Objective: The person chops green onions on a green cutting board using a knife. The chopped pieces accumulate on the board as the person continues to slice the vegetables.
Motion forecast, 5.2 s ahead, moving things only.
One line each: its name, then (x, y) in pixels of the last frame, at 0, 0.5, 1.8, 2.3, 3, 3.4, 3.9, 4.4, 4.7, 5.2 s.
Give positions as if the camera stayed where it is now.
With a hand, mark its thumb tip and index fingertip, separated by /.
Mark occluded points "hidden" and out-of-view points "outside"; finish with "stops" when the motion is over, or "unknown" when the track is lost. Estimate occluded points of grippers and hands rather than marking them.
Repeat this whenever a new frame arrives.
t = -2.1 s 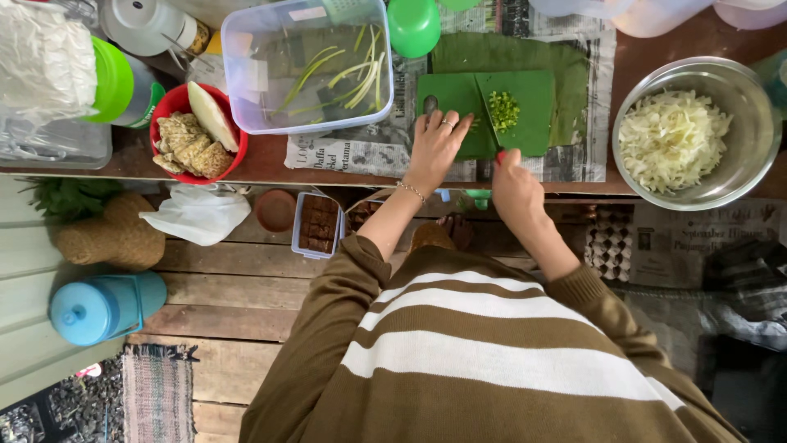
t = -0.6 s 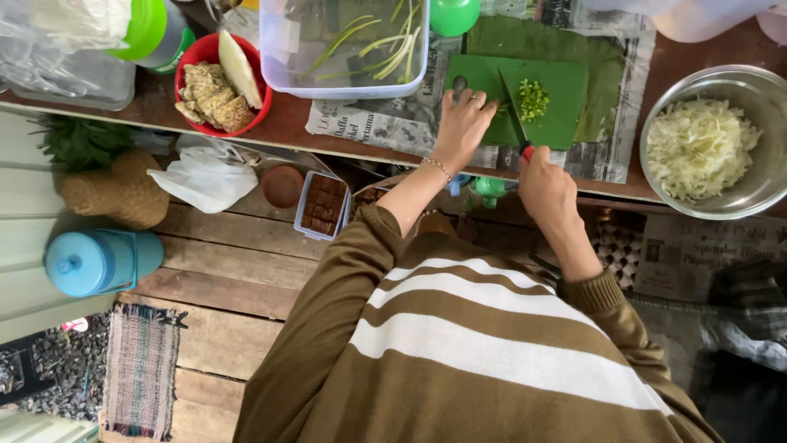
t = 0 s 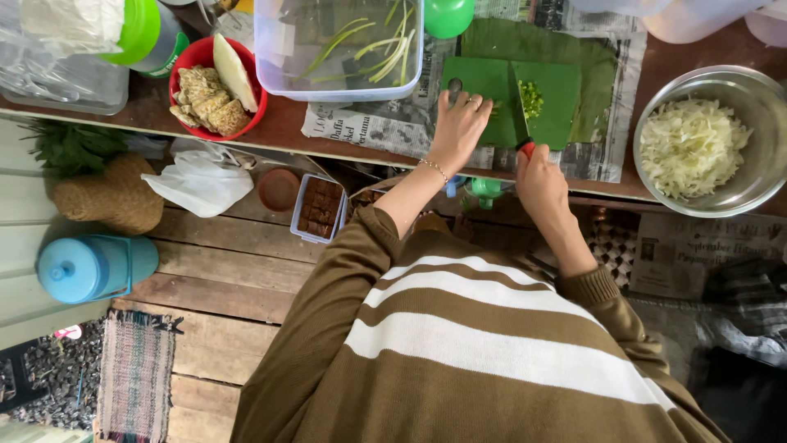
knife with red and black handle: (523, 124) (512, 126) (575, 112) (570, 81) (570, 81) (570, 81) (584, 117) (512, 126) (527, 137) (529, 140)
bunch of green onion stalks: (496, 106) (496, 109) (493, 109) (492, 112) (492, 112) (494, 110) (496, 105) (482, 116) stops
left hand: (477, 113)/(488, 104) (482, 110)/(489, 106) (479, 114)/(487, 104) (476, 116)/(485, 108) (472, 115)/(483, 108) (479, 112)/(485, 107) (483, 106)/(490, 100) (470, 119)/(474, 112) stops
right hand: (514, 157)/(533, 161) (511, 163)/(527, 165) (573, 161)/(594, 143) (557, 91)/(578, 79) (523, 72)/(516, 75) (556, 120)/(559, 112) (580, 166)/(594, 143) (510, 162)/(518, 146) (520, 173)/(530, 157) (530, 182)/(541, 160)

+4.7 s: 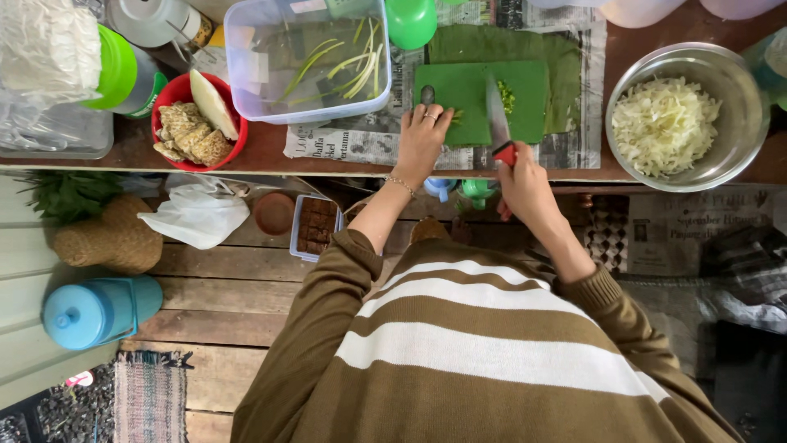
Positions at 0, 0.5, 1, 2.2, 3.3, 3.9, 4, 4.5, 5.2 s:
knife with red and black handle: (499, 130) (503, 133) (499, 131) (504, 131) (491, 120) (492, 126) (490, 125) (485, 115) (496, 126)
bunch of green onion stalks: (456, 117) (455, 115) (458, 115) (473, 111) (475, 106) (474, 106) (474, 106) (473, 106) hidden
left hand: (444, 118)/(449, 113) (445, 118)/(448, 112) (446, 117)/(450, 111) (459, 116)/(468, 108) (470, 114)/(472, 101) (472, 109)/(475, 107) (473, 110)/(474, 109) (466, 114)/(465, 114) (476, 106)/(477, 105)
right hand: (499, 167)/(508, 151) (512, 175)/(520, 152) (510, 172)/(515, 148) (495, 170)/(509, 148) (496, 162)/(506, 151) (498, 171)/(510, 167) (501, 172)/(509, 163) (489, 157)/(500, 136) (496, 165)/(510, 166)

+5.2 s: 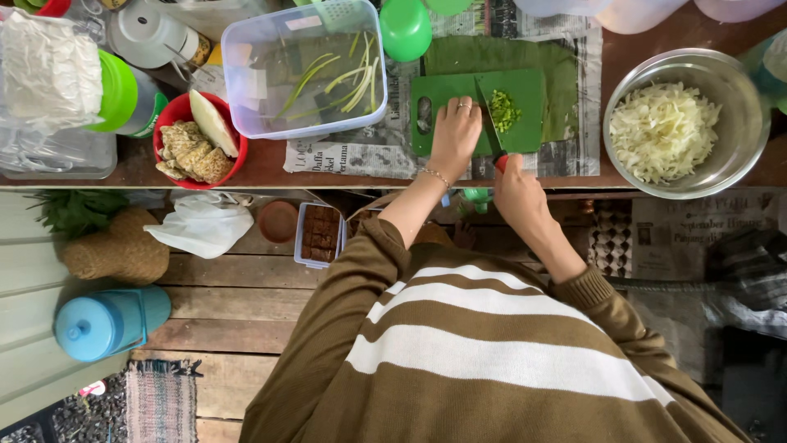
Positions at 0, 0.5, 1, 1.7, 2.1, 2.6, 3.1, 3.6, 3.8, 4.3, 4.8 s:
knife with red and black handle: (493, 137) (483, 124) (494, 134) (503, 132) (526, 110) (531, 105) (490, 136) (481, 126) (477, 117) (490, 134) (480, 137)
right hand: (495, 173)/(509, 174) (491, 166)/(501, 144) (505, 171)/(516, 165) (501, 166)/(518, 166) (514, 149)/(532, 150) (524, 143)/(543, 140) (493, 168)/(503, 173) (485, 157)/(500, 151) (484, 151)/(500, 143) (487, 163)/(506, 164) (487, 179)/(499, 169)

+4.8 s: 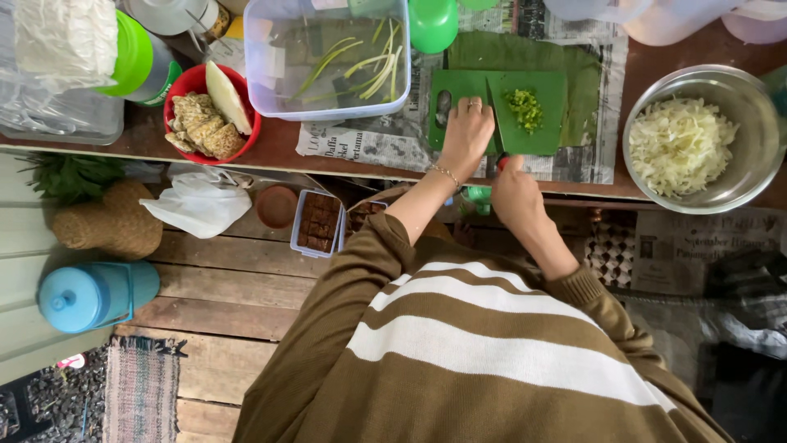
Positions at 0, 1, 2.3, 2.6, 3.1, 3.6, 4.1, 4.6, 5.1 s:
knife with red and black handle: (498, 135) (507, 134) (504, 136) (500, 137) (498, 130) (502, 137) (489, 121) (512, 135) (506, 135)
bunch of green onion stalks: (489, 113) (489, 111) (489, 114) hidden hidden hidden hidden (481, 121) (477, 125)
right hand: (501, 178)/(513, 169) (505, 169)/(522, 172) (503, 174)/(520, 175) (503, 174)/(517, 175) (498, 167)/(517, 158) (501, 174)/(518, 174) (491, 156)/(507, 146) (509, 167)/(526, 167) (489, 168)/(505, 175)

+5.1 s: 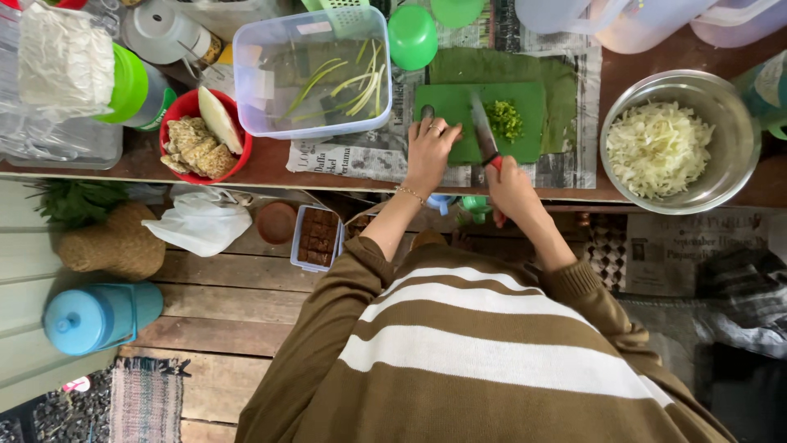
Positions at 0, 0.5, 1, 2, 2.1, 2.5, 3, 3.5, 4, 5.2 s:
knife with red and black handle: (486, 140) (483, 143) (497, 147) (479, 132) (478, 133) (495, 144) (481, 144) (480, 140) (496, 137) (477, 158)
left hand: (463, 135)/(460, 127) (464, 134)/(462, 128) (471, 130)/(467, 124) (464, 119)/(466, 118) (460, 127)/(468, 117) (463, 122)/(467, 123) (461, 124)/(463, 128) (463, 126)/(457, 126) (458, 130)/(452, 129) (455, 132)/(449, 130)
right hand: (470, 173)/(488, 179) (474, 175)/(491, 178) (490, 183)/(505, 185) (482, 164)/(498, 151) (484, 167)/(499, 157) (490, 177)/(506, 180) (487, 180)/(500, 173) (483, 173)/(501, 164) (486, 170)/(503, 175) (480, 187)/(496, 190)

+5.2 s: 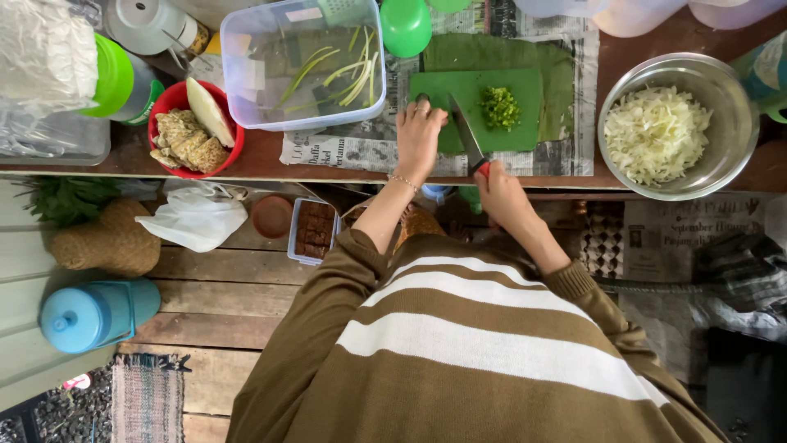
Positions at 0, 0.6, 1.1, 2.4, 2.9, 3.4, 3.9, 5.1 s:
knife with red and black handle: (471, 148) (479, 134) (468, 116) (476, 134) (485, 133) (468, 113) (479, 134) (472, 126)
bunch of green onion stalks: (445, 119) hidden hidden (459, 115) (466, 108) (462, 110) stops
left hand: (448, 121)/(442, 119) (461, 110)/(458, 115) (455, 116)/(456, 118) (464, 117)/(458, 112) (470, 110)/(460, 107) (454, 109)/(455, 112) (453, 115)/(455, 110) (460, 110)/(450, 116)
right hand: (474, 177)/(490, 179) (477, 168)/(493, 170) (480, 155)/(489, 134) (479, 168)/(496, 163) (488, 167)/(503, 168) (474, 145)/(486, 136) (481, 165)/(498, 161) (475, 159)/(493, 149)

